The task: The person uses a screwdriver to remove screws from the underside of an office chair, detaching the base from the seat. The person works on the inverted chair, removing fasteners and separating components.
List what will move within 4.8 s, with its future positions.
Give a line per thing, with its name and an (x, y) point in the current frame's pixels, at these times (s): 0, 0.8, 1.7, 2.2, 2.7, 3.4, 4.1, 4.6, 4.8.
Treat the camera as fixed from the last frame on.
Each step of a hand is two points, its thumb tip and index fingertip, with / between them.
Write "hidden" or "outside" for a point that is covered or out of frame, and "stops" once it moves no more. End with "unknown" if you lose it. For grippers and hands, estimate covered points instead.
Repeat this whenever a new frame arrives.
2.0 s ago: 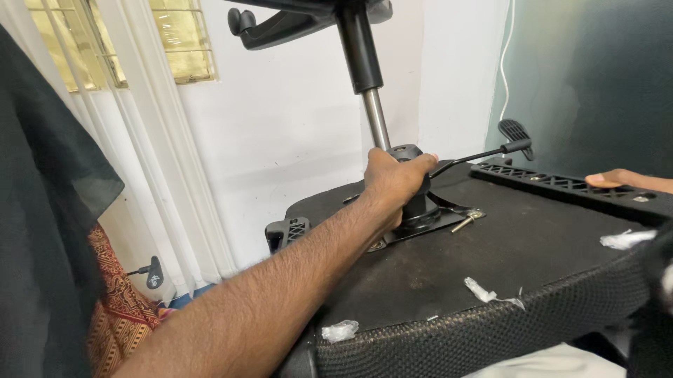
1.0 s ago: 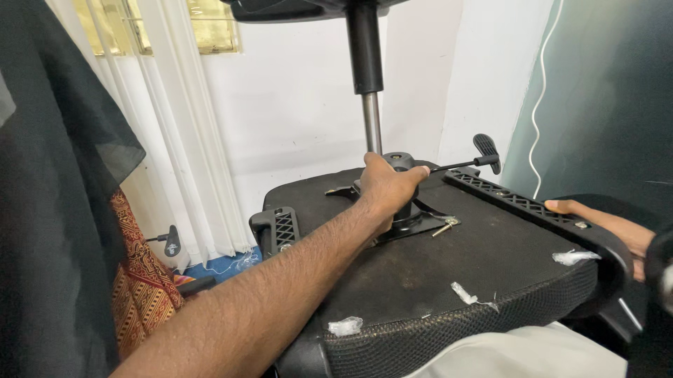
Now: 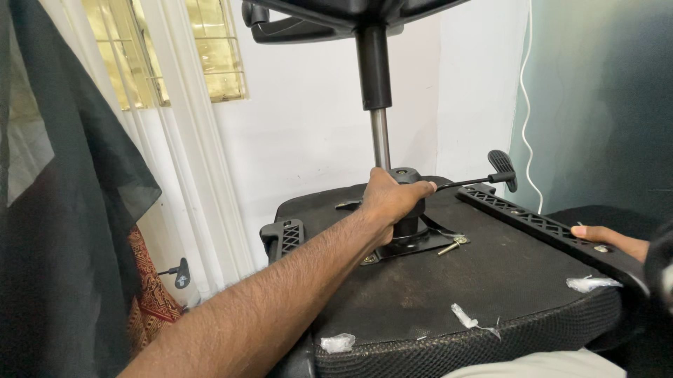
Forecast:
black-handled screwdriver: hidden hidden hidden hidden (646, 218) (600, 155) (627, 160) (632, 155) (629, 153)
brass screw: (602, 249) (606, 254) (589, 241) (590, 255) (593, 249) stops
left hand: (433, 190)/(393, 186) (434, 186)/(392, 174) (424, 167)/(410, 170) (421, 175)/(412, 181) (426, 171)/(414, 177) (516, 164)/(504, 161) (640, 172)/(605, 189) (643, 167)/(610, 185) (641, 167)/(612, 181)
right hand: (577, 235)/(579, 278) (579, 248)/(584, 292) (579, 237)/(578, 279) (580, 243)/(575, 286) (593, 178)/(592, 180) (599, 91)/(602, 73) (643, 82)/(636, 71) (654, 76)/(645, 68) (639, 83)/(635, 71)

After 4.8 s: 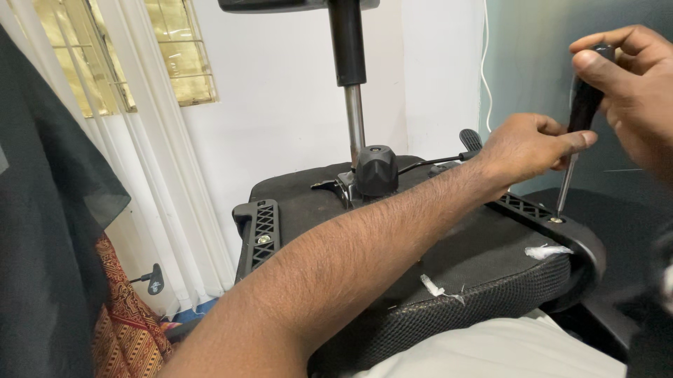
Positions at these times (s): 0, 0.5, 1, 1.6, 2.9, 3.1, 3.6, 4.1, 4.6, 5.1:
black-handled screwdriver: (579, 126) (569, 132) (570, 133) (565, 139) (566, 135) (568, 135) (567, 135) stops
left hand: (590, 139)/(567, 155) (580, 120)/(562, 118) (587, 101)/(565, 106) (585, 99)/(562, 111) (582, 96)/(565, 106) (583, 103)/(565, 108) (585, 105)/(570, 119) (574, 91)/(562, 97) (575, 91)/(564, 103) (586, 97)/(557, 108)
right hand: (583, 58)/(579, 49) (599, 56)/(578, 50) (589, 53)/(575, 53) (582, 59)/(570, 57) (593, 47)/(572, 50) (597, 44)/(574, 54) (600, 43)/(570, 53) (589, 51)/(572, 51) (576, 58)/(560, 56) (576, 55)/(565, 55)

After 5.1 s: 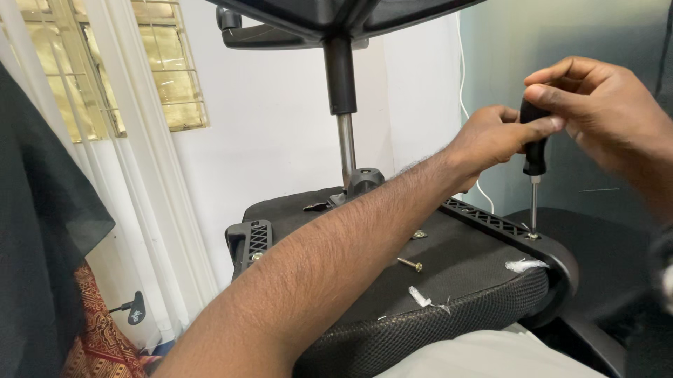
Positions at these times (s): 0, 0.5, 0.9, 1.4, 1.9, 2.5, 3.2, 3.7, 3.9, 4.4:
left hand: (552, 126)/(528, 135) (557, 128)/(537, 139) (548, 133)/(532, 134) (550, 132)/(539, 144) (546, 132)/(543, 140) (546, 135)/(542, 140) (539, 131)/(528, 131) (553, 129)/(544, 137) (564, 132)/(544, 147) (550, 130)/(536, 131)
right hand: (540, 90)/(531, 90) (542, 89)/(536, 87) (559, 84)/(540, 88) (553, 84)/(530, 87) (558, 80)/(536, 85) stops

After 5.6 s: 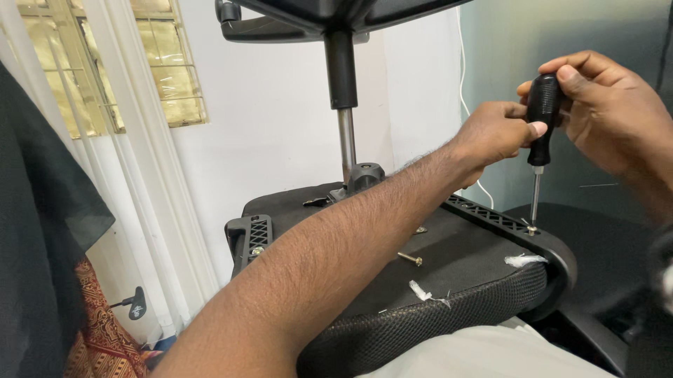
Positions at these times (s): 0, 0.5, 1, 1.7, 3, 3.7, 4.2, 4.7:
left hand: (542, 126)/(536, 121) (547, 124)/(533, 123) (556, 129)/(535, 142) (554, 118)/(537, 128) (542, 117)/(540, 115) (559, 116)/(546, 121) (557, 110)/(551, 118) (567, 119)/(536, 141)
right hand: (564, 70)/(546, 75) (557, 72)/(541, 74) (549, 76)/(540, 77) (548, 82)/(544, 76) (559, 71)/(547, 74) (561, 69)/(546, 76) (560, 77)/(551, 76) (548, 84)/(544, 77)

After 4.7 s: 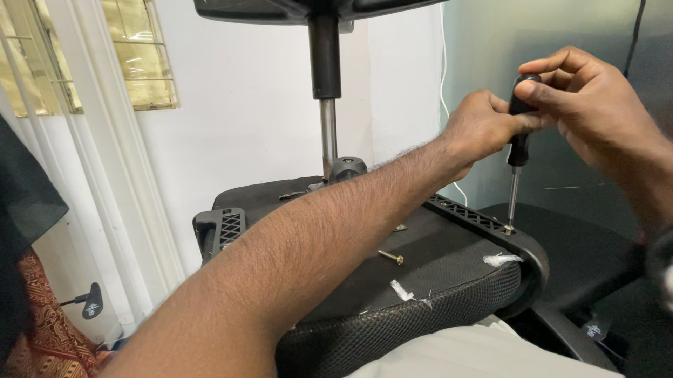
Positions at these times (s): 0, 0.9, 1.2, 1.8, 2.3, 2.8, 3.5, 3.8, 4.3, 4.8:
left hand: (544, 122)/(514, 142) (543, 132)/(524, 134) (549, 135)/(518, 134) (545, 148)/(519, 155) (541, 139)/(518, 150) (534, 133)/(519, 142) (539, 134)/(518, 136) (531, 123)/(524, 127) (531, 122)/(522, 126) (537, 131)/(518, 138)

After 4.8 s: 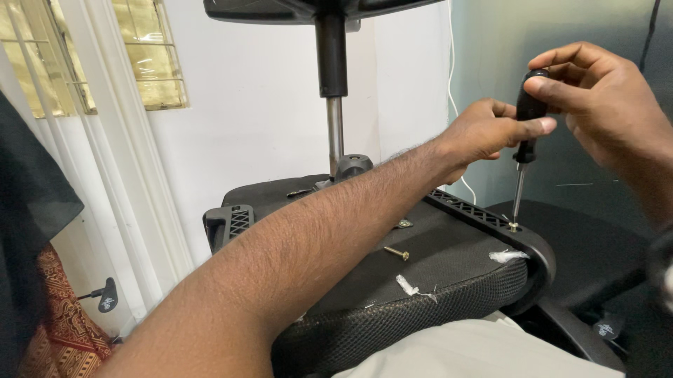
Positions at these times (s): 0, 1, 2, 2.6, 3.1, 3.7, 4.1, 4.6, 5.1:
left hand: (544, 127)/(525, 134) (545, 133)/(524, 141) (537, 130)/(525, 131) (532, 133)/(517, 136) (530, 131)/(525, 133) (533, 134)/(521, 130) (534, 128)/(523, 128) (528, 129)/(509, 126) (530, 126)/(513, 127)
right hand: (541, 85)/(536, 73) (538, 80)/(532, 71) (540, 79)/(530, 69) (534, 85)/(526, 74) (539, 80)/(528, 71) (544, 77)/(533, 73) (539, 81)/(527, 72) (531, 84)/(522, 76) (528, 86)/(522, 79)

